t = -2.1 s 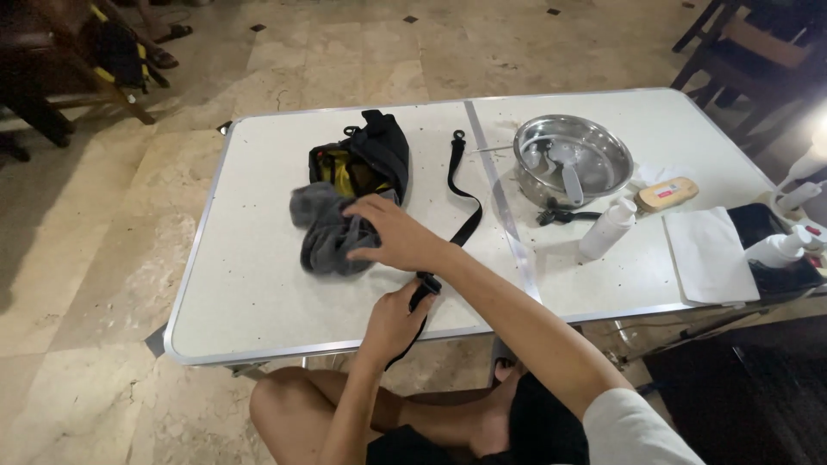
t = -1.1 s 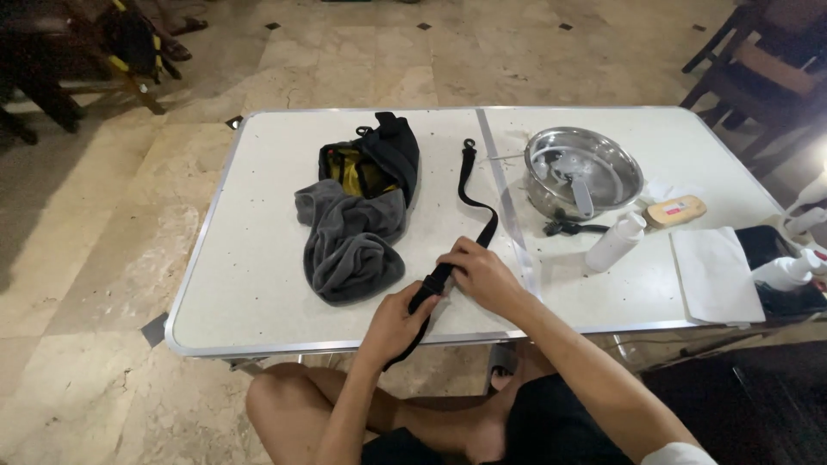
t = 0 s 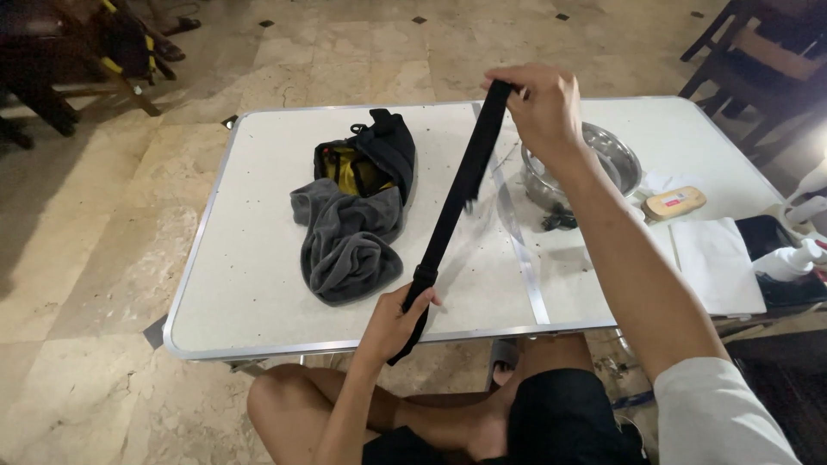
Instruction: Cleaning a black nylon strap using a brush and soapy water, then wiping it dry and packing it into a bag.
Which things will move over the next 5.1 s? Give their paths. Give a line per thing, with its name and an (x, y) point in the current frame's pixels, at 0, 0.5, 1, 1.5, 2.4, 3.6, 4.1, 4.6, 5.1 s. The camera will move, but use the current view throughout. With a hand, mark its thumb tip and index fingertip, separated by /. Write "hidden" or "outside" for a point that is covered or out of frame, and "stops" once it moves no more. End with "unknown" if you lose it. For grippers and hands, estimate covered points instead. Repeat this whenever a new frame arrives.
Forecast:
black nylon strap with hooks: (448, 222) (450, 245) (463, 243) (459, 232) (450, 247) (460, 251) (458, 250) (451, 258) (451, 262)
small white soap spray bottle: (617, 231) (617, 231) (617, 231) (617, 231) (617, 231) (541, 263) (479, 239) (473, 222) (472, 201)
left hand: (432, 291)/(438, 307) (451, 301)/(441, 321) (457, 309)/(436, 334) (449, 307)/(449, 324) (457, 323)/(424, 341) (475, 321)/(456, 345) (476, 318)/(465, 346) (474, 332)/(448, 359) (470, 340)/(444, 365)
right hand: (490, 85)/(486, 74) (479, 222)/(457, 202) (505, 145)/(483, 126) (513, 106)/(491, 95) (488, 237)/(479, 221) (522, 284)/(518, 232) (481, 254)/(462, 220) (482, 238)/(464, 209) (479, 220)/(462, 184)

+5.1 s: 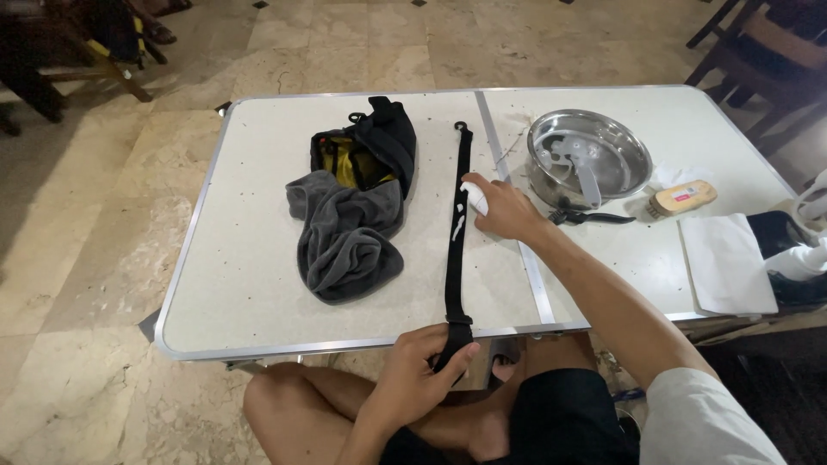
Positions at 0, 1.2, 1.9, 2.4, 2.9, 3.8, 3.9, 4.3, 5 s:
black nylon strap with hooks: (455, 265) (451, 268) (452, 267) (455, 255) (456, 253) (455, 244) stops
small white soap spray bottle: (477, 199) (473, 156) (472, 155) (507, 188) (482, 208) (626, 260) stops
gray long-handled scrub brush: (585, 176) (585, 176) (585, 176) (585, 176) (585, 176) (585, 176) (585, 176) (587, 158) (602, 151)
left hand: (475, 347)/(448, 373) (478, 356)/(454, 384) (478, 352)/(456, 373) (460, 330)/(439, 340) (466, 323)/(445, 322) (465, 293)/(471, 269) (463, 292)/(471, 271) (458, 293)/(465, 274) (458, 290)/(465, 272)
right hand: (482, 217)/(465, 179) (477, 180)/(469, 149) (478, 178)/(467, 142) (491, 202)/(507, 153) (481, 226)/(480, 186) (625, 205)/(669, 189) (580, 171)/(602, 157) (596, 174)/(602, 152) (618, 160)/(605, 147)

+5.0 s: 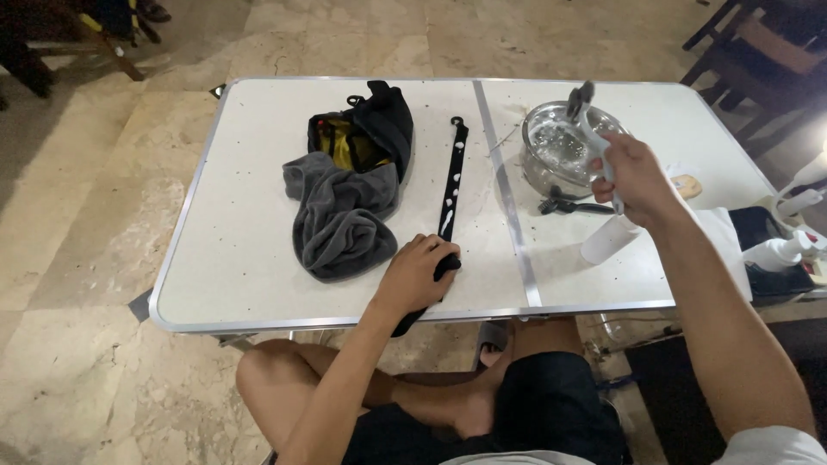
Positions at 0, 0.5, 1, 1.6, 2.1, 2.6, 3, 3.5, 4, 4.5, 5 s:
gray long-handled scrub brush: (596, 139) (603, 155) (603, 159) (613, 167) (635, 147) (585, 188) (475, 248) (478, 239) (472, 155) (470, 175) (471, 204)
right hand: (611, 150)/(599, 137) (606, 170)/(597, 157) (608, 173)/(605, 156) (616, 172)/(609, 162) (620, 162)/(624, 149) (575, 212)/(563, 191) (481, 250)/(481, 261) (486, 243)/(483, 255) (477, 165)/(480, 177) (477, 187)/(483, 201) (479, 213)/(489, 237)

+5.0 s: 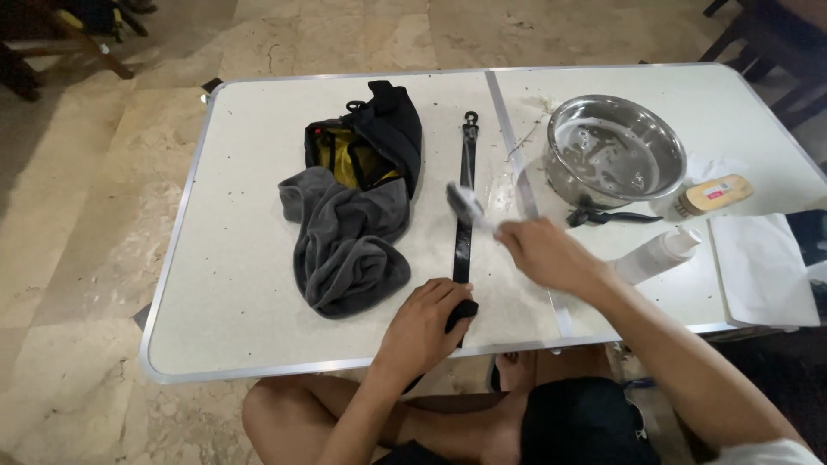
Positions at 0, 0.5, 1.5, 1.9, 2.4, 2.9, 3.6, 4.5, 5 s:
black nylon strap with hooks: (463, 248) (468, 243) (460, 249) (466, 243) (463, 281) (464, 297) (464, 382) (464, 321) (468, 309)
dark gray towel: (346, 242) (346, 242) (346, 242) (345, 242) (452, 239) (416, 239) (421, 220) (485, 204) (461, 208)
gray long-handled scrub brush: (491, 229) (492, 153) (612, 172) (633, 182) stops
left hand: (469, 319)/(473, 297) (473, 316)/(477, 296) (462, 318)/(466, 302) (461, 319)/(456, 302) (467, 328)/(474, 308) (451, 357)/(463, 330) outside (442, 244)/(442, 232) (476, 175)/(495, 151)
right hand: (499, 235)/(510, 262) (494, 166)/(499, 178) (590, 194)/(613, 175) (381, 267)/(378, 257) (550, 214)/(576, 213) (453, 280)/(461, 276) (461, 243)/(471, 242) (548, 184)/(544, 165) (483, 198)/(475, 197)

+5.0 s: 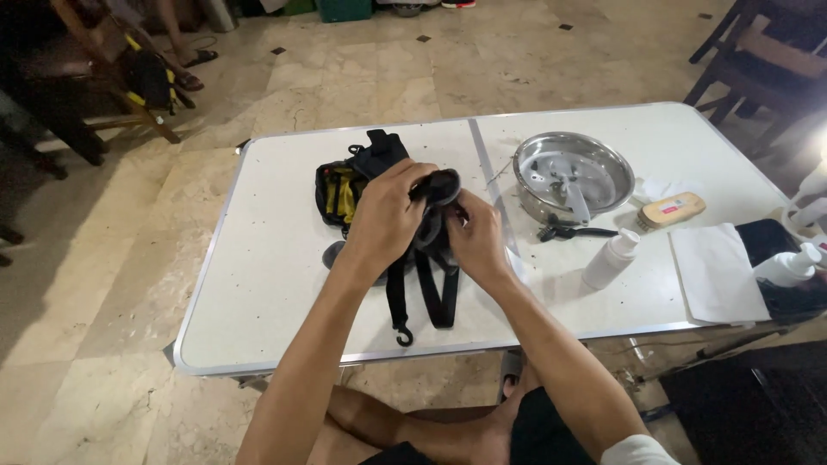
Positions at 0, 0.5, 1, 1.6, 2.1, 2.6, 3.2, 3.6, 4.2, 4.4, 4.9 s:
black nylon strap with hooks: (428, 287) (363, 110) (427, 266) (421, 148) (381, 82) (328, 65) (250, 61) (399, 276) (390, 326) (416, 212) (418, 148)
dark gray towel: (433, 220) (418, 252) (444, 232) (433, 256) (423, 252) (419, 248) (421, 252) (434, 253) (446, 240) (431, 249) (436, 253)
left hand: (427, 185)/(439, 167) (328, 63)/(333, 63) (467, 174)/(471, 152) (400, 120)/(402, 113) (327, 63)/(335, 47) (260, 65)/(268, 50) (174, 85)/(185, 63) (428, 176)/(421, 170) (438, 217)/(428, 223) (399, 166)/(393, 174) (400, 101)/(398, 102)
right hand: (449, 211)/(442, 210) (479, 247)/(471, 232) (441, 207)/(473, 138) (456, 221)/(451, 211) (448, 252)/(444, 230) (452, 240)/(448, 222) (457, 244)/(450, 225) (468, 225)/(458, 214) (459, 233)/(456, 212) (462, 239)/(458, 226) (460, 251)/(466, 231)

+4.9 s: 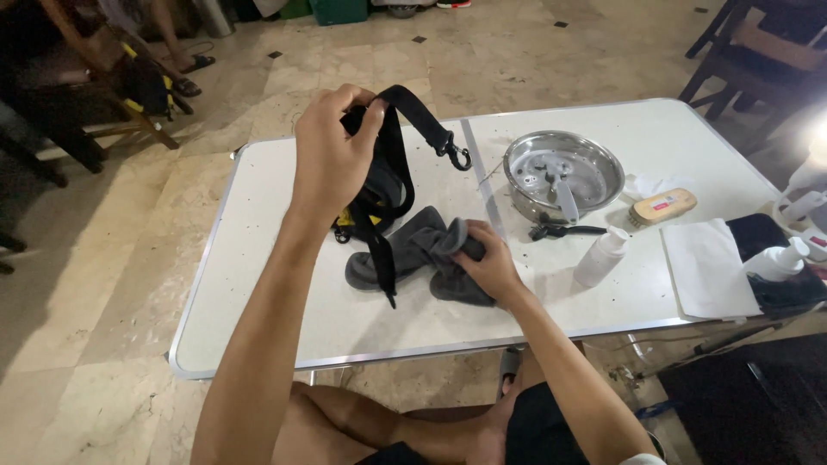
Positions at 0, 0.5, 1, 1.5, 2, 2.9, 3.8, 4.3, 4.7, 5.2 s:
black nylon strap with hooks: (394, 149) (405, 166) (304, 204) (298, 236) (298, 257) (286, 258) stops
dark gray towel: (426, 252) (429, 262) (439, 257) (439, 257) (439, 257) (419, 249) (427, 268) (413, 283) (432, 273) (238, 254)
left hand: (380, 102)/(378, 103) (399, 131)/(398, 125) (285, 155)/(291, 146) (271, 220)/(269, 216) (271, 266)/(269, 250) (410, 274)/(410, 246) (422, 288)/(425, 253) (379, 229)/(349, 204) (458, 282)/(413, 223) (240, 235)/(181, 207)
right hand: (449, 250)/(455, 229) (412, 249)/(396, 230) (332, 282)/(329, 267) (292, 266)/(300, 248) (345, 259)/(331, 234) (441, 271)/(433, 242) (443, 285)/(440, 259) (432, 294)/(441, 275) (446, 242)/(441, 237) (392, 241)/(379, 226)

